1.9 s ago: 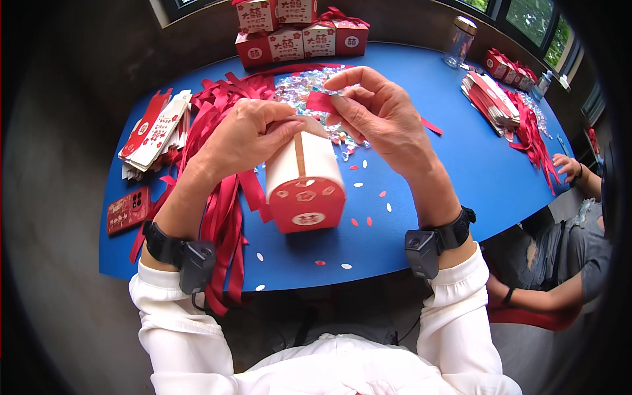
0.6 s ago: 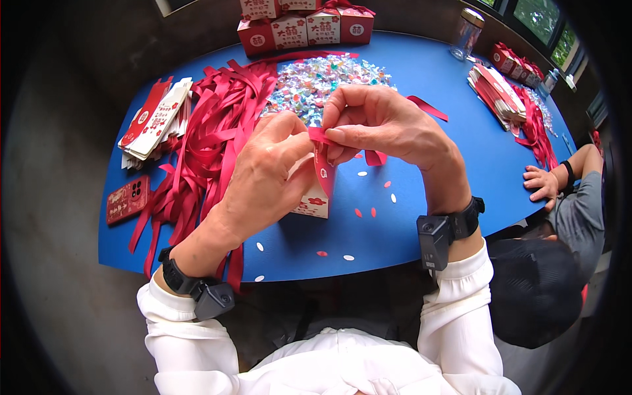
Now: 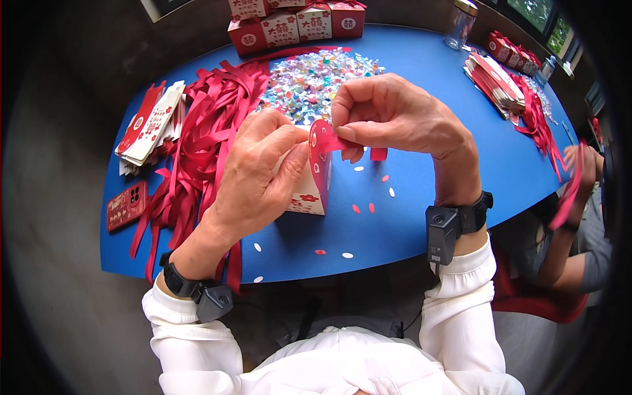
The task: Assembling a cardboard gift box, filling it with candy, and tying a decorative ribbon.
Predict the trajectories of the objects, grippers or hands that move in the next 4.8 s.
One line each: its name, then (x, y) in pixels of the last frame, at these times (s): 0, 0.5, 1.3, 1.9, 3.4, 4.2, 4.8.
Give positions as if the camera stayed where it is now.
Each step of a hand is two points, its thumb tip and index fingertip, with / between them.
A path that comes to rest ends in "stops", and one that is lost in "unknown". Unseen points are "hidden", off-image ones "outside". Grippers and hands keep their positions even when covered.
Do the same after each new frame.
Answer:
red and white gift box: (310, 180) (313, 180) (305, 178) (285, 168) (299, 179) (295, 184) (288, 189)
red satin ribbon: (336, 142) (341, 140) (325, 143) (282, 133) (293, 114) (277, 145) (275, 152)
left hand: (303, 147)/(303, 139) (306, 147)/(309, 137) (306, 151)/(306, 145) (253, 143)/(256, 146) (278, 200)/(274, 114) (273, 197)/(252, 112) (260, 178)/(256, 152)
right hand: (337, 134)/(339, 128) (337, 125)/(332, 125) (326, 140)/(320, 131) (301, 164)/(293, 129) (276, 126)/(287, 138) (278, 140)/(295, 159) (271, 149)/(287, 160)

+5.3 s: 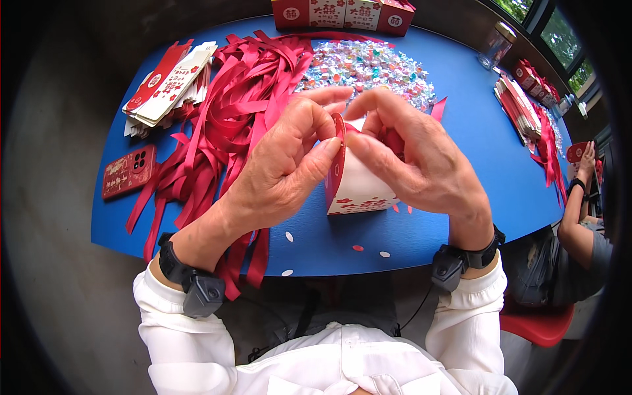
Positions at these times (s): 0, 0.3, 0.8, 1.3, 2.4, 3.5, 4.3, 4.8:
red and white gift box: (357, 182) (359, 165) (359, 166) (365, 169) (387, 186) (379, 186) (377, 187) (378, 180)
red satin ribbon: (352, 130) (358, 141) (342, 139) (341, 154) (391, 95) (392, 122) (410, 102) (416, 94)
left hand: (336, 142)/(335, 140) (330, 144)/(330, 135) (269, 85)/(277, 92) (337, 159)/(317, 140) (369, 123)/(405, 84) (377, 140)/(405, 91) (395, 161)/(403, 136) (381, 127)/(400, 121)
right hand: (346, 146)/(349, 132) (343, 171)/(343, 115) (360, 173)/(358, 125) (349, 184)/(361, 132) (379, 154)/(374, 119) (405, 120)/(367, 103) (439, 70)/(411, 81) (446, 64)/(422, 72)

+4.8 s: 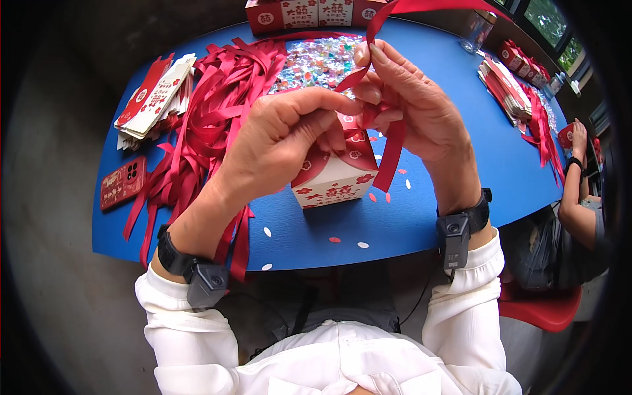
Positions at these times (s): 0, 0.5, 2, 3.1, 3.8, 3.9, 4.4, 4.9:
red and white gift box: (334, 168) (336, 173) (352, 172) (347, 167) (338, 163) (338, 164) (337, 165) (342, 168)
red satin ribbon: (359, 79) (351, 93) (322, 121) (331, 117) (338, 124) (337, 128) (334, 135) (338, 135)
left hand: (330, 117)/(351, 108) (348, 134)/(345, 120) (325, 117)/(321, 110) (327, 119)/(321, 111) (319, 129)/(312, 126) (322, 131)/(312, 126) (312, 134)/(297, 128) (316, 128)/(303, 136)
right hand: (384, 43)/(358, 56) (377, 54)/(352, 68) (342, 126)/(343, 127) (346, 112)/(331, 98) (386, 33)/(373, 74) (386, 34)/(374, 75) (368, 40)/(373, 98) (364, 43)/(378, 101)

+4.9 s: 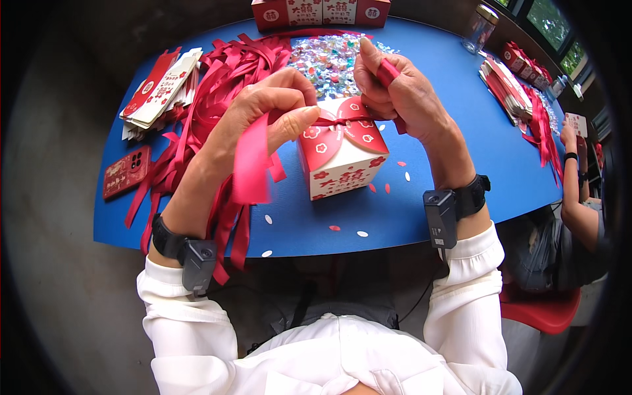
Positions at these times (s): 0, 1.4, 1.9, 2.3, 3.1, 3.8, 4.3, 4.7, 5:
red and white gift box: (342, 154) (330, 152) (326, 151) (329, 154) (331, 153) (334, 156) (335, 153) stops
red satin ribbon: (338, 122) (332, 125) (330, 119) (335, 111) (318, 118) (317, 125) (320, 124) (329, 111) (332, 109)
left hand: (317, 115)/(305, 123) (313, 100)/(310, 129) (315, 111)/(310, 134) (322, 114)/(316, 137) (289, 89)/(297, 110) (253, 90)/(269, 79) (295, 127)/(281, 134) (282, 103)/(317, 129) (280, 122)/(323, 110)
right hand: (363, 36)/(377, 92) (388, 55)/(393, 110) (370, 100)/(355, 90) (338, 69)/(321, 61) (314, 119)/(321, 120) (335, 117)/(329, 117) (320, 128)/(337, 120) (326, 121)/(343, 118) (331, 121)/(343, 118)

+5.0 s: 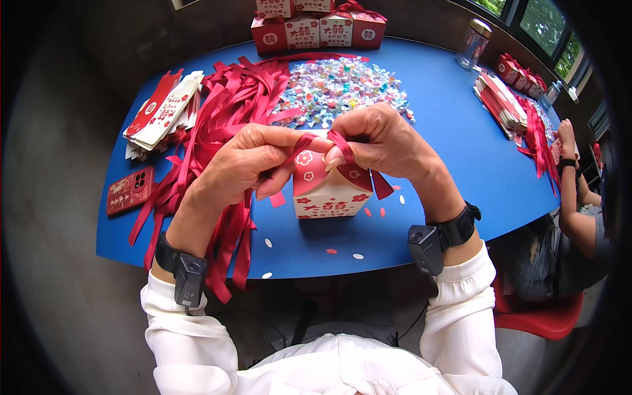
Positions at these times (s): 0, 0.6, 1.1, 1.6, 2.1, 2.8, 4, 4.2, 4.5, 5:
red and white gift box: (331, 180) (323, 182) (315, 171) (318, 170) (318, 175) (319, 168) (319, 157) stops
red satin ribbon: (328, 140) (325, 149) (316, 140) (321, 132) (318, 137) (327, 131) (315, 146) stops
left hand: (279, 153)/(320, 141) (295, 176)/(315, 154) (302, 161)/(307, 139) (294, 145)/(308, 132) (321, 162)/(323, 121) (308, 147)/(324, 121) (311, 159)/(297, 128) (308, 154)/(297, 130) (315, 174)/(305, 129) (309, 160)/(304, 130)
right hand: (327, 151)/(338, 148) (327, 153)/(338, 149) (331, 134)/(332, 131) (340, 121)/(331, 117) (330, 108)/(344, 105) (333, 120)/(357, 137) (323, 155)/(315, 112) (321, 152)/(318, 110) (328, 168)/(313, 110) (329, 169)/(323, 113)

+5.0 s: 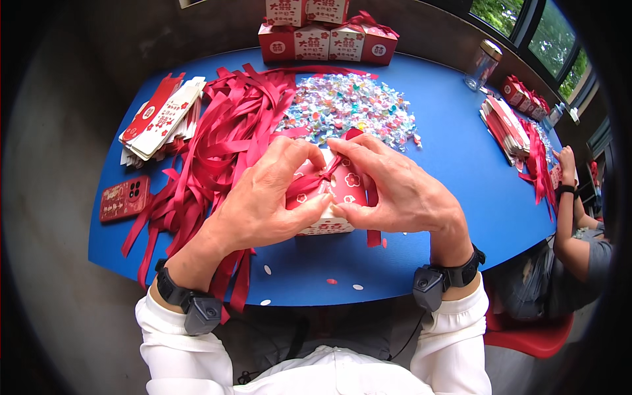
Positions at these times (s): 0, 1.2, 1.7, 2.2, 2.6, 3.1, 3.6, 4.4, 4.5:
left hand: (316, 195)/(314, 161) (317, 199)/(320, 146) (324, 195)/(312, 160) (318, 195)/(309, 169) (317, 179)/(312, 166) (310, 198)/(313, 155) (320, 195)/(313, 155) (320, 204)/(317, 151) (317, 202)/(316, 151)
right hand: (338, 206)/(335, 143) (341, 200)/(339, 141) (337, 177)/(338, 164) (339, 177)/(343, 171) (340, 176)/(348, 171) (342, 203)/(332, 152) (339, 197)/(335, 152) (349, 202)/(336, 160) (344, 200)/(334, 160)

